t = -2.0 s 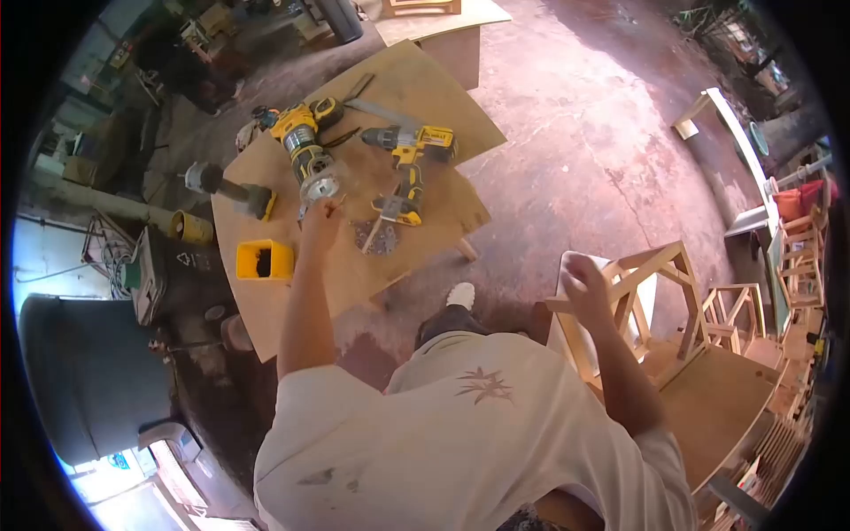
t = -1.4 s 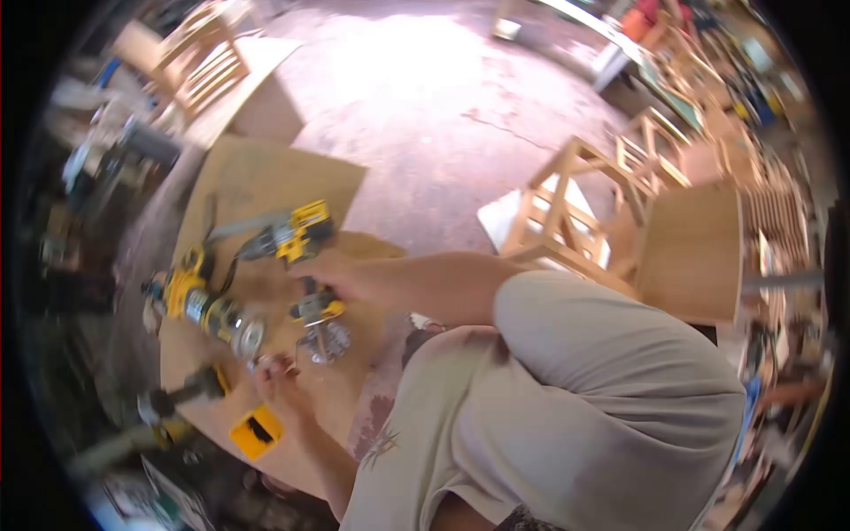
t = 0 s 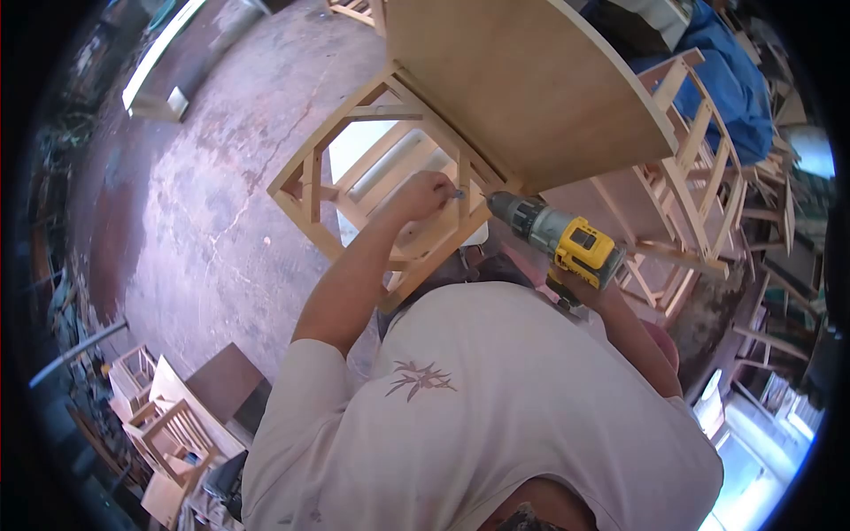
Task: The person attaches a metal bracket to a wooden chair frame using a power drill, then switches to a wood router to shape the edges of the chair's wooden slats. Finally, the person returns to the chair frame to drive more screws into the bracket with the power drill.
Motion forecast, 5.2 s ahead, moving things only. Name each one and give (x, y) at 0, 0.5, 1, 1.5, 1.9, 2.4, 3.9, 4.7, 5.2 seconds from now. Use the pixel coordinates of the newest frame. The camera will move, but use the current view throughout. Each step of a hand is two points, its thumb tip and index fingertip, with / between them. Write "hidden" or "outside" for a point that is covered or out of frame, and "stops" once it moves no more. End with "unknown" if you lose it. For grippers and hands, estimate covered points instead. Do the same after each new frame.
yellow and black cordless drill: (563, 242) (547, 239) (539, 222) (535, 220) (520, 205) (508, 199) (368, 343) (335, 483) (350, 481)
yellow and silver wood router: (376, 513) (376, 513) (376, 513) (376, 513) (376, 513) (376, 513) (376, 513) (386, 498) (388, 494)
small metal bracket: (457, 194) (463, 191) (463, 190) (460, 197) (458, 195) hidden (382, 481) (387, 486) (387, 486)
left hand: (453, 190)/(449, 198) (460, 188)/(453, 195) (460, 190)/(453, 196) (461, 195)/(451, 204) (456, 192)/(449, 201) (453, 193)/(449, 200) (384, 487)/(382, 487) (379, 520)/(385, 519) (376, 516)/(379, 509)
right hand: (553, 268)/(556, 252) (538, 265)/(538, 244) (535, 253)/(539, 225) (536, 249)/(538, 223) (534, 238)/(530, 211) (525, 228)/(507, 199) (400, 378)/(381, 376) (360, 490)/(355, 485) (360, 483)/(366, 476)

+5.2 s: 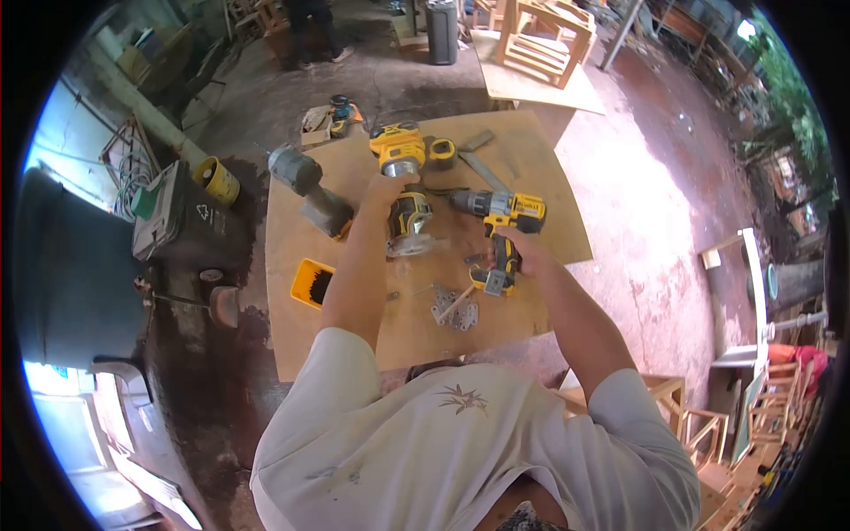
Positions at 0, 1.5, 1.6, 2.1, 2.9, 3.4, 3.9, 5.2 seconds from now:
yellow and black cordless drill: (502, 216) (482, 249) (482, 249) (482, 249) (482, 249) (482, 249) (482, 249) (576, 236)
yellow and silver wood router: (406, 206) (437, 244) (439, 240) (434, 247) (401, 184) (391, 171) (393, 194) (410, 173)
yellow and black battery pack: (394, 137) (427, 172) (429, 167) (439, 155) (569, 181) (555, 253) (541, 243) (425, 220)
left hand: (415, 177)/(404, 179) (436, 226)/(458, 179) (435, 226)/(461, 183) (434, 225)/(450, 173) (408, 180)/(386, 110) (394, 117)/(374, 119) (403, 159)/(384, 139) (376, 199)/(427, 188)
right hand: (498, 228)/(491, 237) (436, 197)/(414, 141) (434, 196)/(417, 139) (410, 193)/(398, 152) (614, 173)/(593, 149) (589, 255)/(573, 240) (577, 244)/(561, 229) (538, 262)/(539, 259)

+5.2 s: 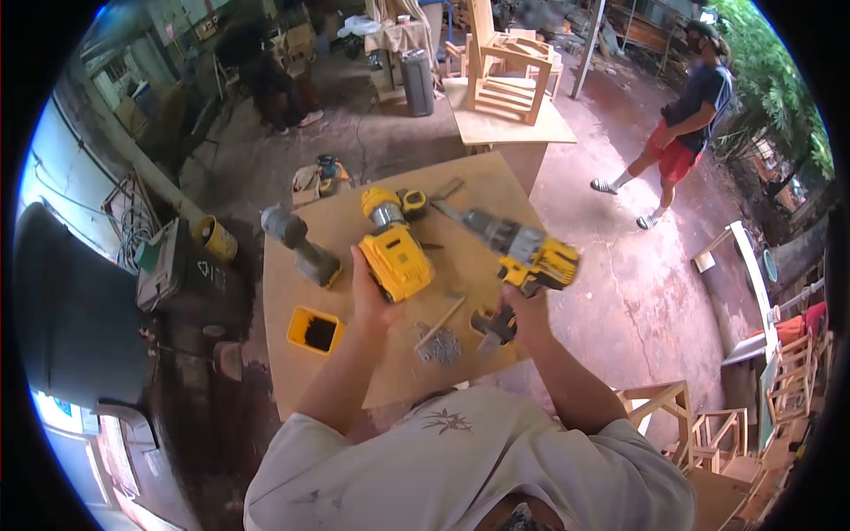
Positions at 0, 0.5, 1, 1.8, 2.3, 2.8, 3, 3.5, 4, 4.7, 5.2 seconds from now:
yellow and black cordless drill: (527, 259) (717, 363) (765, 455) (751, 507) (710, 491) (690, 440) (691, 437) (690, 435) (693, 458) outside outside
yellow and black battery pack: (396, 263) (559, 288) (662, 360) (672, 448) (604, 451) (607, 436) (610, 432) (612, 430) (629, 452) (623, 529) outside
small metal bracket: (455, 294) (455, 294) (455, 294) (455, 294) (455, 294) (455, 294) (455, 294) hidden hidden (646, 468) (637, 486)
left hand: (353, 248)/(396, 235) (515, 260)/(551, 241) (648, 350)/(664, 306) (669, 408)/(685, 368) (607, 423)/(623, 384) (403, 336)/(402, 328) (421, 325)/(423, 316) (452, 296)/(449, 288) (533, 305)/(531, 298) (648, 466)/(642, 465) (639, 485)/(636, 481)
right hand: (504, 290)/(505, 287) (648, 344)/(645, 324) (714, 431)/(717, 407) (718, 486)/(727, 451) (679, 464)/(695, 414) (662, 435)/(668, 406) (664, 434)/(670, 406) (662, 429)/(669, 403) (669, 454)/(678, 435) outside (608, 529)/(610, 530)

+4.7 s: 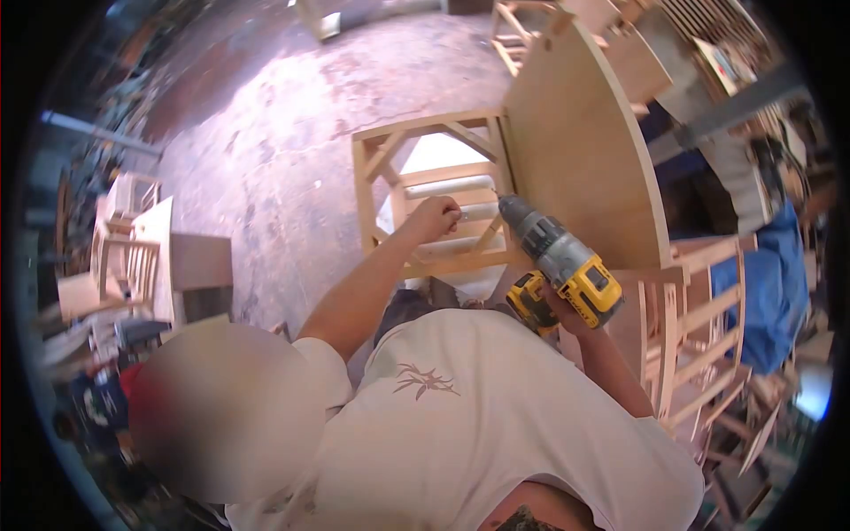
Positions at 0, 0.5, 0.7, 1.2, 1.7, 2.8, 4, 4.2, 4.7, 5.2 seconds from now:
yellow and black cordless drill: (563, 265) (547, 297) (546, 292) (543, 277) (547, 277) (529, 236) (528, 238) (523, 234) (567, 227) (536, 164)
yellow and black battery pack: (530, 304) (518, 335) (518, 338) (527, 339) (534, 343) (556, 321) (555, 326) (562, 329) (573, 347) (508, 279)
small metal bracket: (466, 215) (493, 229) (494, 231) (492, 230) (493, 233) (491, 235) (493, 237) (491, 234) (497, 234) (472, 143)
left hand: (461, 214)/(459, 220) (492, 225)/(484, 229) (494, 229)/(484, 232) (490, 228)/(480, 232) (489, 231)/(481, 234) (489, 231)/(481, 237) (490, 233)/(487, 239) (488, 231)/(486, 235) (491, 238)/(485, 240) (470, 145)/(475, 149)
right hand: (546, 290)/(556, 269) (528, 312)/(536, 302) (528, 313)/(533, 302) (528, 300)/(533, 290) (533, 302)/(539, 289) (526, 265)/(537, 252) (524, 270)/(532, 262) (523, 270)/(527, 262) (555, 273)/(559, 265) (514, 200)/(519, 196)

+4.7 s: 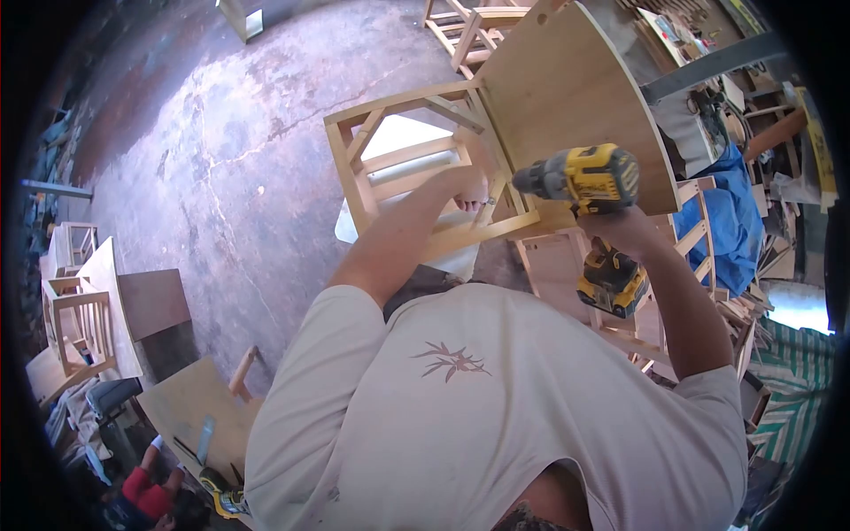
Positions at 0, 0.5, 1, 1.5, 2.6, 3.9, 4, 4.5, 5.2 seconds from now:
yellow and black cordless drill: (584, 182) (555, 126) (520, 102) (508, 91) (504, 90) (503, 88) (503, 88) (494, 82) (490, 82)
yellow and black battery pack: (611, 288) (547, 237) (531, 204) (526, 192) (527, 191) (529, 189) (529, 189) (543, 175) (533, 171)
small metal bracket: (487, 203) (450, 116) (454, 113) (455, 115) (455, 113) (455, 112) (455, 112) (454, 114) hidden
left hand: (483, 208)/(477, 211) (450, 118)/(454, 122) (452, 114)/(458, 121) (451, 117)/(458, 123) (452, 116)/(455, 122) (451, 116)/(455, 122) (451, 115)/(455, 122) (454, 120)/(461, 126) (459, 114)/(461, 125)
right hand: (584, 225)/(580, 218) (540, 161)/(540, 158) (513, 135)/(512, 135) (500, 122)/(504, 123) (500, 121)/(504, 122) (499, 119)/(504, 121) (499, 119)/(504, 121) (499, 112)/(501, 112) (492, 112)/(498, 114)

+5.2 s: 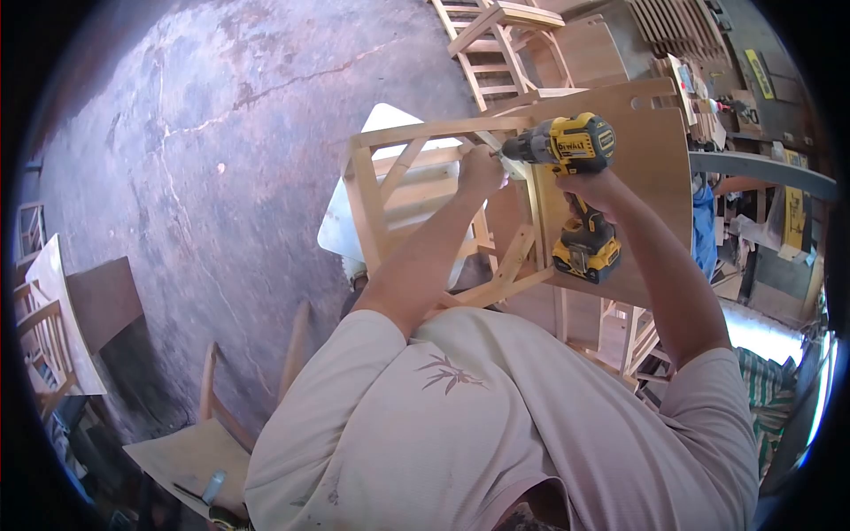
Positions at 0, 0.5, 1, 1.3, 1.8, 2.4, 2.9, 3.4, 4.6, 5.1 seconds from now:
yellow and black cordless drill: (564, 147) (563, 149) (633, 168) (579, 187) (543, 187) (501, 162) (498, 159) (497, 161) (487, 156) (487, 155)
yellow and black battery pack: (586, 258) (588, 258) (612, 286) (576, 280) (551, 288) (541, 263) (540, 261) stops
small metal bracket: hidden hidden (485, 157) (415, 171) (402, 166) stops
left hand: (505, 155)/(504, 168) (504, 158)/(506, 169) (487, 161)/(486, 165) (419, 172)/(421, 172) (406, 165)/(415, 157) (411, 168)/(416, 159) (411, 169)/(416, 158) (408, 168)/(422, 164) stops
right hand: (560, 183)/(562, 184) (560, 185)/(561, 186) (620, 213)/(616, 201) (566, 227)/(568, 218) (533, 229)/(530, 219) (503, 206)/(500, 198) (501, 202)/(495, 192) (501, 204)/(498, 197) (495, 199)/(492, 193) (496, 198)/(497, 195)

